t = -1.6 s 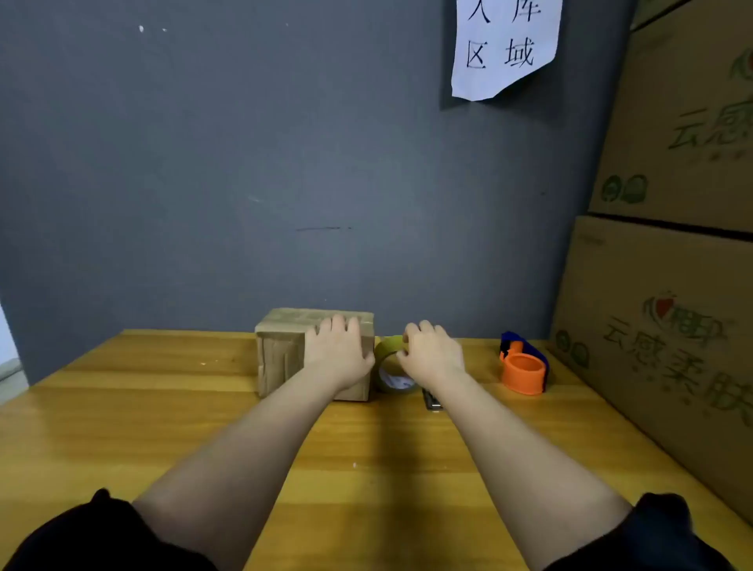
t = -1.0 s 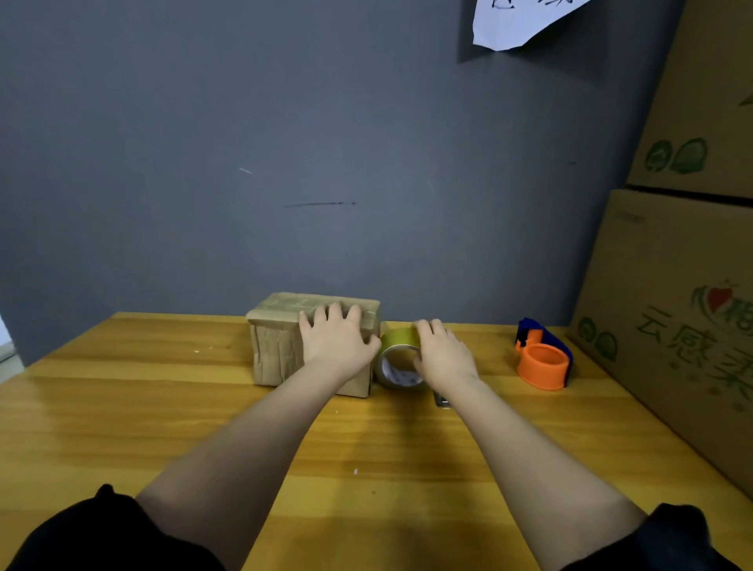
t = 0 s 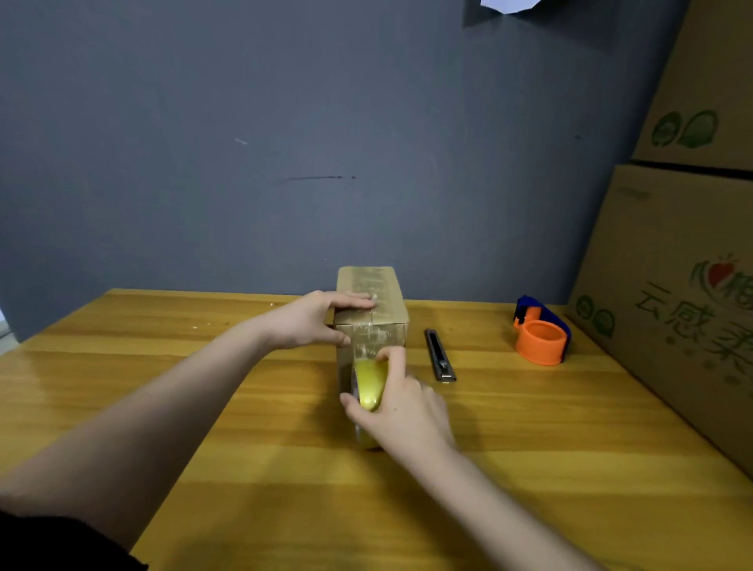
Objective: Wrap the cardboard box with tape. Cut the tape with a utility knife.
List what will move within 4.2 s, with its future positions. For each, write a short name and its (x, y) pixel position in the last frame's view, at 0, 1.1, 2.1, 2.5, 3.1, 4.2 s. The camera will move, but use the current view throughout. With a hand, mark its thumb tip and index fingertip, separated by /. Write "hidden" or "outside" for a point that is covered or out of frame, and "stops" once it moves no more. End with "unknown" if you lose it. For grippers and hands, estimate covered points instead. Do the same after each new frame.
small cardboard box: (372, 325) (375, 342) (370, 336) stops
yellowish tape roll: (371, 398) (374, 421) stops
black utility knife: (439, 354) (439, 363) (434, 347) (459, 379) (483, 371) (468, 394)
left hand: (350, 343)/(377, 299) (374, 289)/(395, 280) (441, 327)/(453, 354) (441, 354)/(464, 368) (465, 390)/(475, 379) (451, 387)/(455, 386)
right hand: (341, 386)/(378, 349) (441, 356)/(442, 366) (445, 367)/(461, 378) (456, 376)/(460, 378) (477, 405)/(484, 383) (473, 403)/(458, 407)

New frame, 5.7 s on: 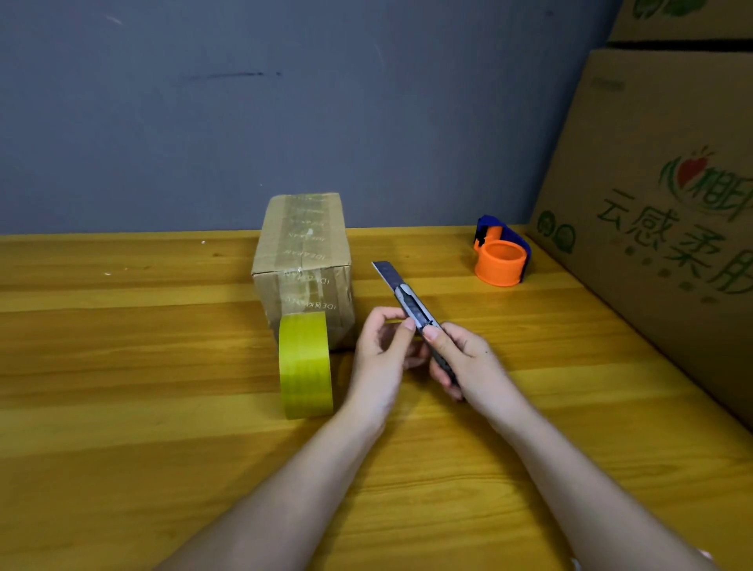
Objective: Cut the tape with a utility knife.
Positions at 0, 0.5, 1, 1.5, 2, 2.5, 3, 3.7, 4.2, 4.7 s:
yellowish tape roll: (306, 365) (306, 365) (305, 366) (305, 368) (305, 367) (309, 369) (306, 370) (304, 368) (336, 370) (427, 352)
black utility knife: (421, 321) (436, 326) (420, 283) (350, 302) (347, 313) (352, 309) (347, 320) (368, 318) (430, 327) (512, 357)
left hand: (413, 321)/(414, 318) (422, 319)/(435, 305) (382, 291)/(394, 267) (284, 325)/(258, 253) (306, 327)/(275, 251) (311, 334)/(274, 252) (309, 334)/(273, 252) (308, 333)/(266, 247) (338, 363)/(343, 300) (484, 382)/(483, 337)
right hand: (425, 326)/(426, 351) (430, 319)/(425, 336) (419, 274)/(405, 297) (357, 292)/(345, 314) (358, 316)/(351, 333) (374, 322)/(377, 296) (365, 328)/(386, 314) (383, 328)/(396, 309) (435, 342)/(442, 349) (502, 367)/(511, 339)

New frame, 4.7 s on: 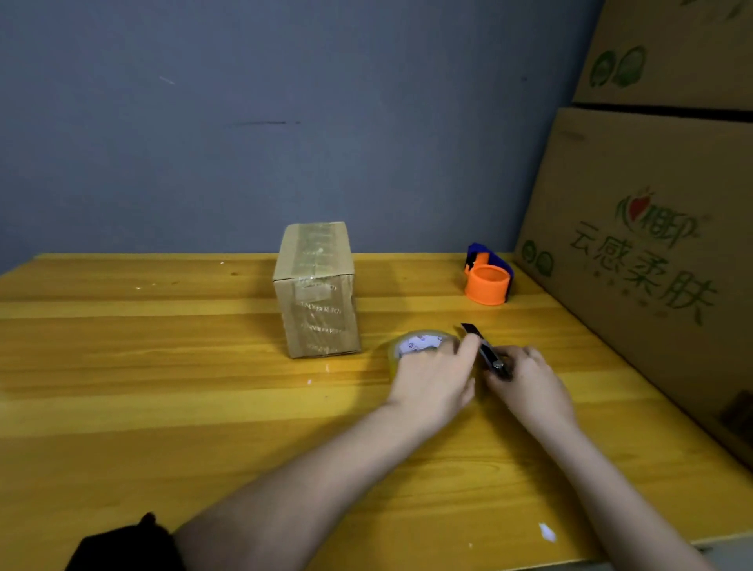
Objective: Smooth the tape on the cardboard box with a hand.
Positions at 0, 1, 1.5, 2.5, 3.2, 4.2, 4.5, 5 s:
small cardboard box: (316, 288) (316, 288) (313, 283) (328, 299) (332, 310) stops
yellowish tape roll: (420, 354) (426, 347) (439, 353) stops
black utility knife: (493, 359) (505, 380) stops
left hand: (469, 380)/(467, 341) (472, 372)/(475, 330) (286, 270)/(298, 266) (305, 273)/(329, 262) (327, 308)/(333, 270) (328, 318)/(331, 272) (331, 321)/(331, 271) (332, 338)/(324, 272)
right hand: (486, 371)/(494, 348) (495, 317)/(499, 308) (332, 288)/(327, 316) (320, 311)/(307, 321) (331, 326)/(318, 344) (330, 300)/(330, 276) (333, 309)/(337, 279) (333, 332)/(339, 280)

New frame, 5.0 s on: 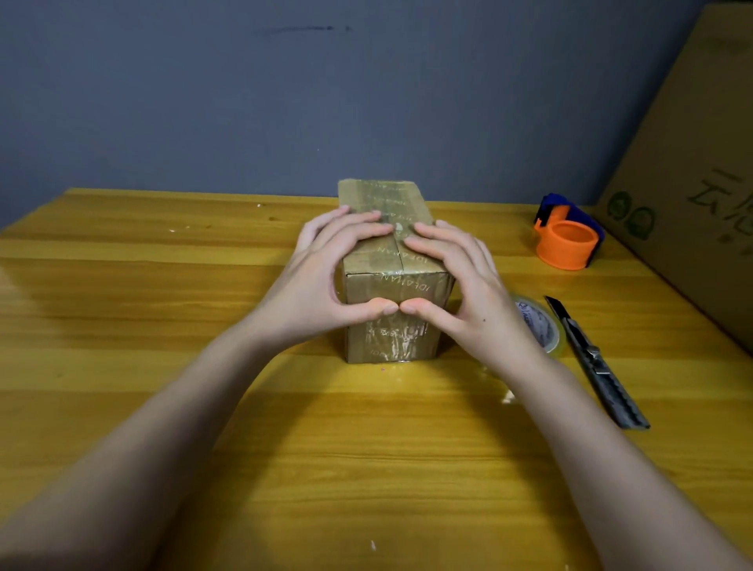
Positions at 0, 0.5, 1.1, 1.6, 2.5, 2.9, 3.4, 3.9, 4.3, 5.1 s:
small cardboard box: (392, 272) (392, 272) (392, 270) (392, 271) (392, 271) (393, 271) (392, 272) (392, 272) (392, 269) (372, 249)
left hand: (398, 307)/(389, 224) (388, 268)/(388, 225) (384, 283)/(378, 227) (384, 315)/(380, 228) (407, 306)/(379, 230) (407, 284)/(382, 230) (413, 284)/(380, 231) (409, 317)/(381, 228) (395, 299)/(364, 208) (379, 286)/(321, 197)
right hand: (399, 299)/(408, 235) (405, 270)/(409, 241) (388, 286)/(413, 241) (384, 318)/(413, 240) (408, 294)/(413, 240) (411, 293)/(413, 240) (419, 276)/(412, 240) (410, 309)/(414, 239) (404, 298)/(412, 235) (382, 280)/(414, 188)

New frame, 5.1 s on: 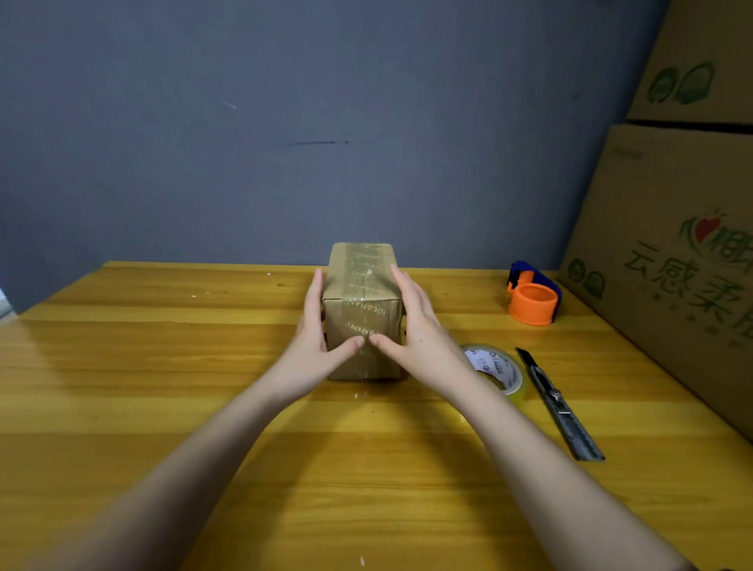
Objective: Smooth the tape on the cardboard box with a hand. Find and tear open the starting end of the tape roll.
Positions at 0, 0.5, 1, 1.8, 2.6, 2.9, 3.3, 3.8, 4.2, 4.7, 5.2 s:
yellowish tape roll: (492, 374) (489, 383) (479, 352) (455, 348) (456, 355) stops
left hand: (368, 337)/(323, 269) (470, 406)/(475, 375) (491, 375)/(482, 354) (449, 350)/(473, 340) (449, 352)/(481, 343) (447, 357)/(481, 349) (442, 350)/(478, 347) (437, 348)/(468, 344) (436, 342)/(466, 340) (442, 355)/(469, 344) (443, 356)/(469, 341)
right hand: (370, 333)/(393, 261) (484, 321)/(467, 313) (529, 317)/(525, 299) (456, 364)/(473, 303) (456, 358)/(465, 307) (453, 360)/(467, 309) stops

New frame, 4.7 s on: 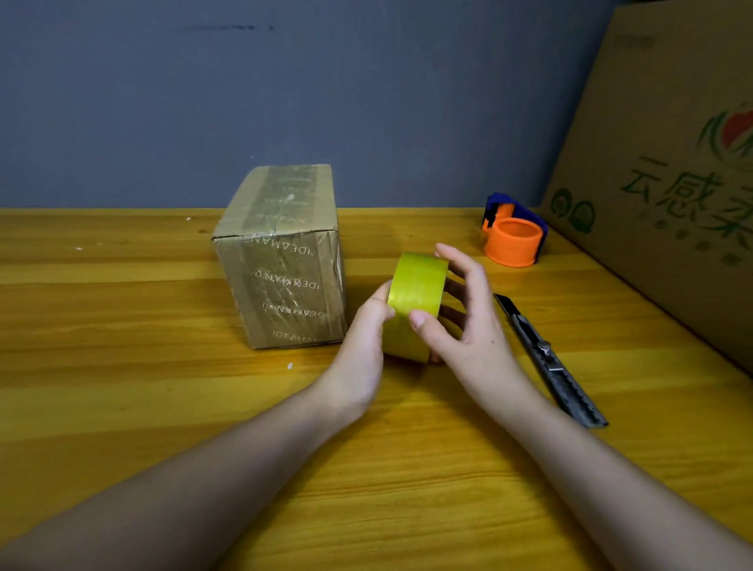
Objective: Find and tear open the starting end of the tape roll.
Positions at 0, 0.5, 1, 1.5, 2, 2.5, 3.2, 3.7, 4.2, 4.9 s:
left hand: (400, 305)/(438, 288) (401, 307)/(438, 284) (399, 304)/(437, 288) (401, 299)/(439, 280) (429, 327)/(445, 287) (443, 332)/(421, 291) (442, 333)/(421, 289) (444, 334)/(421, 292) (442, 335)/(424, 291) (439, 338)/(419, 299)
right hand: (409, 312)/(434, 245) (411, 312)/(434, 244) (409, 312)/(434, 244) (409, 312)/(435, 244) (417, 306)/(439, 241) (419, 301)/(412, 271) (417, 302)/(412, 291) (414, 301)/(410, 291) (409, 308)/(406, 276) (408, 310)/(412, 289)

